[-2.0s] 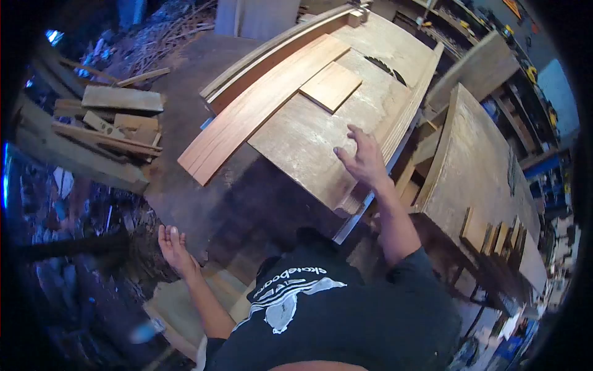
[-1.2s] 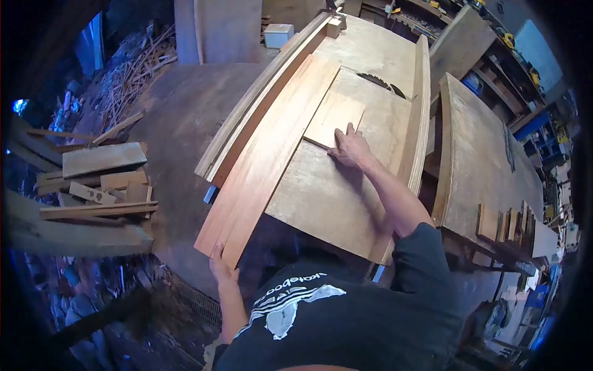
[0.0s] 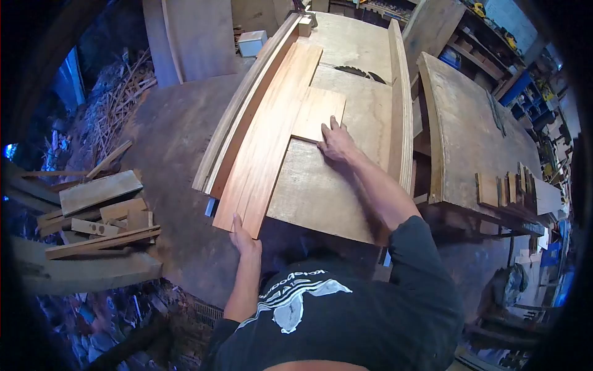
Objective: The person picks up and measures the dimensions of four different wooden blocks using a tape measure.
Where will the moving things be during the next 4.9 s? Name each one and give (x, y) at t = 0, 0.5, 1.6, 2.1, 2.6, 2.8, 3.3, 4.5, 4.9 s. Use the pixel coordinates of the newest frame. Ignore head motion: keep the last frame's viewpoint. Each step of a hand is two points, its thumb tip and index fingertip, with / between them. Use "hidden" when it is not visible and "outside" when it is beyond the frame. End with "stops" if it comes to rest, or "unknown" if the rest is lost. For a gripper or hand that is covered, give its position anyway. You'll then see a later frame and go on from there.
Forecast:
long wooden plank: (269, 130) (271, 128) (257, 141) (264, 138) (261, 146) (255, 163) (252, 173) (254, 177) (251, 178)
short rectangular wooden board: (320, 115) (320, 116) (315, 139) (337, 132) (339, 137) (345, 143) (345, 159) (359, 173) (356, 171)
left hand: (236, 213)/(239, 211) (239, 217)/(238, 214) (240, 218)/(237, 212) (240, 217)/(237, 211) (239, 224)/(239, 217) (231, 249)/(232, 242) (222, 264)/(221, 259) (219, 261)/(217, 254) (215, 263)/(224, 254)
right hand: (319, 146)/(325, 124) (327, 126)/(340, 114) (351, 159)/(338, 151) (360, 145)/(351, 146) (359, 151)/(356, 146) (356, 160)/(363, 152) (362, 186)/(365, 173) (356, 199)/(366, 188) (355, 196)/(364, 186)

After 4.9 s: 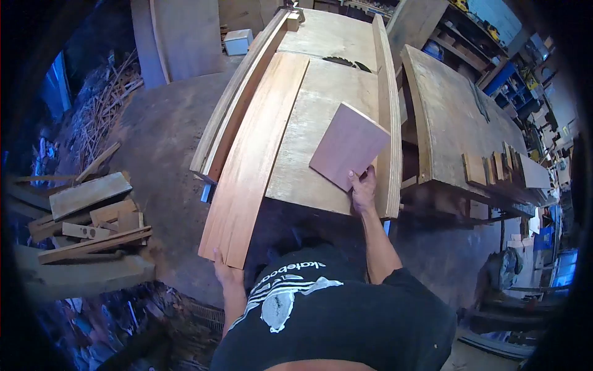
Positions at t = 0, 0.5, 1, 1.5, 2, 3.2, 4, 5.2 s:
long wooden plank: (253, 149) (258, 128) (265, 111) (267, 106) (268, 101) (267, 95) (265, 101) (275, 93)
left hand: (213, 248)/(221, 240) (221, 212)/(228, 205) (228, 184)/(231, 189) (237, 172)/(242, 175) (244, 192)/(242, 185) (240, 178)/(239, 182) (241, 175)/(244, 182) (242, 176)/(244, 181)
right hand: (349, 172)/(357, 162) (348, 171)/(354, 163) (350, 172)/(355, 165) (350, 170)/(353, 166) (295, 141)/(312, 124) (269, 138)/(278, 117) (269, 137)/(278, 116) (271, 136)/(284, 116)

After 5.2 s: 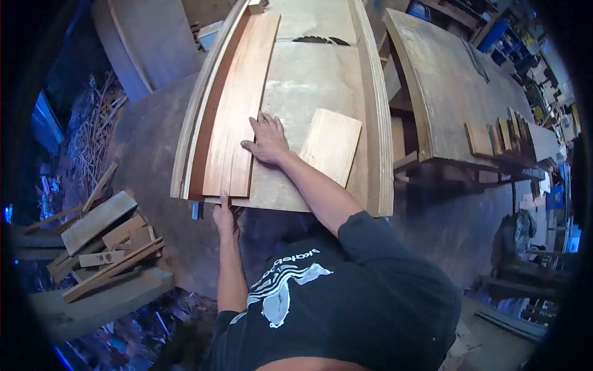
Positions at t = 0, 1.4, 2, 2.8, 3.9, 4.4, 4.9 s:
left hand: (223, 191)/(229, 192) (222, 193)/(228, 199) (222, 191)/(228, 198) (223, 193)/(228, 198) (221, 191)/(229, 197) (223, 194)/(229, 192) (234, 225)/(235, 222)

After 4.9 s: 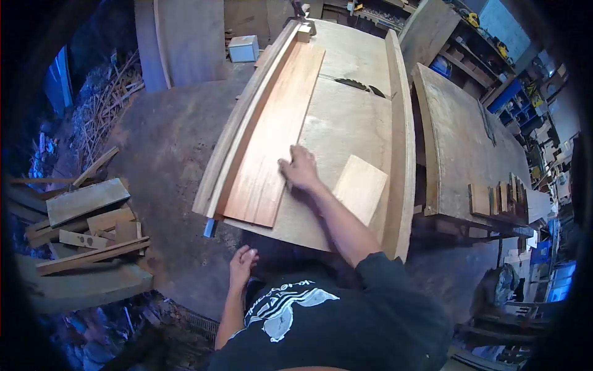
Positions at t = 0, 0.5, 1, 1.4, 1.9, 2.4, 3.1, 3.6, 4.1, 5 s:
long wooden plank: (279, 128) (312, 119) (312, 119) (312, 119) (312, 119) (312, 119) (297, 116) (300, 115) (305, 124) (305, 124)
left hand: (249, 250)/(249, 247) (162, 277)/(161, 274) (149, 208)/(150, 206) (153, 161)/(154, 160) (189, 85)/(192, 83) (262, 24)/(269, 21) (319, 51)/(325, 58) (319, 51)/(326, 58) (257, 38)/(261, 39) (265, 63)/(271, 64)
right hand: (280, 162)/(294, 146) (273, 127)/(293, 132) (288, 120)/(306, 125) (292, 112)/(315, 122) (290, 109)/(310, 118) (285, 103)/(304, 110) (286, 100)/(310, 106) (252, 81)/(282, 84) (254, 78)/(281, 81) (255, 78)/(276, 83)

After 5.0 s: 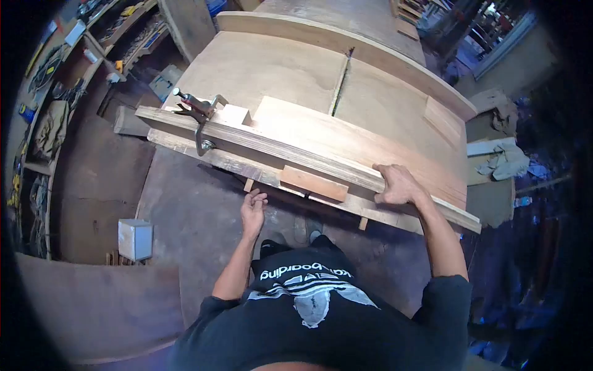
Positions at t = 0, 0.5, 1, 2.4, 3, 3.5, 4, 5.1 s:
left hand: (259, 197)/(258, 190) (268, 197)/(266, 191) (279, 201)/(280, 195) (371, 278)/(367, 274) (499, 247)/(495, 242) (507, 166)/(501, 161) (499, 100)/(494, 95) (443, 6)/(442, 5)
right hand: (380, 198)/(379, 171) (377, 197)/(384, 180) (378, 196)/(385, 178) (473, 261)/(476, 253) (506, 233)/(506, 230) (503, 157)/(502, 154) (485, 109)/(484, 107) (454, 76)/(454, 79)

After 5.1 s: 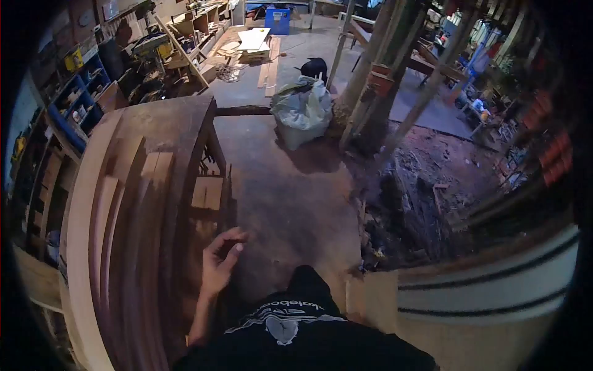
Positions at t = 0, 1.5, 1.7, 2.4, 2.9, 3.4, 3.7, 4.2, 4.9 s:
black and yellow tape measure: hidden hidden hidden hidden hidden (205, 7) (205, 7) (203, 7) (219, 21)
left hand: (239, 246)/(238, 231) (239, 31)/(239, 32) (238, 29)/(237, 29) (229, 13)/(228, 13) (225, 17)/(223, 18) (218, 14)/(216, 14) (216, 19)/(215, 20) (222, 19)/(221, 21) (225, 21)/(224, 24)
right hand: (343, 319)/(347, 318) (293, 110)/(295, 111) (278, 76)/(281, 77) (270, 54)/(271, 56) (252, 25)/(254, 26) (237, 14)/(238, 15) (218, 9)/(219, 9) (202, 11)/(203, 9) (221, 23)/(217, 25)

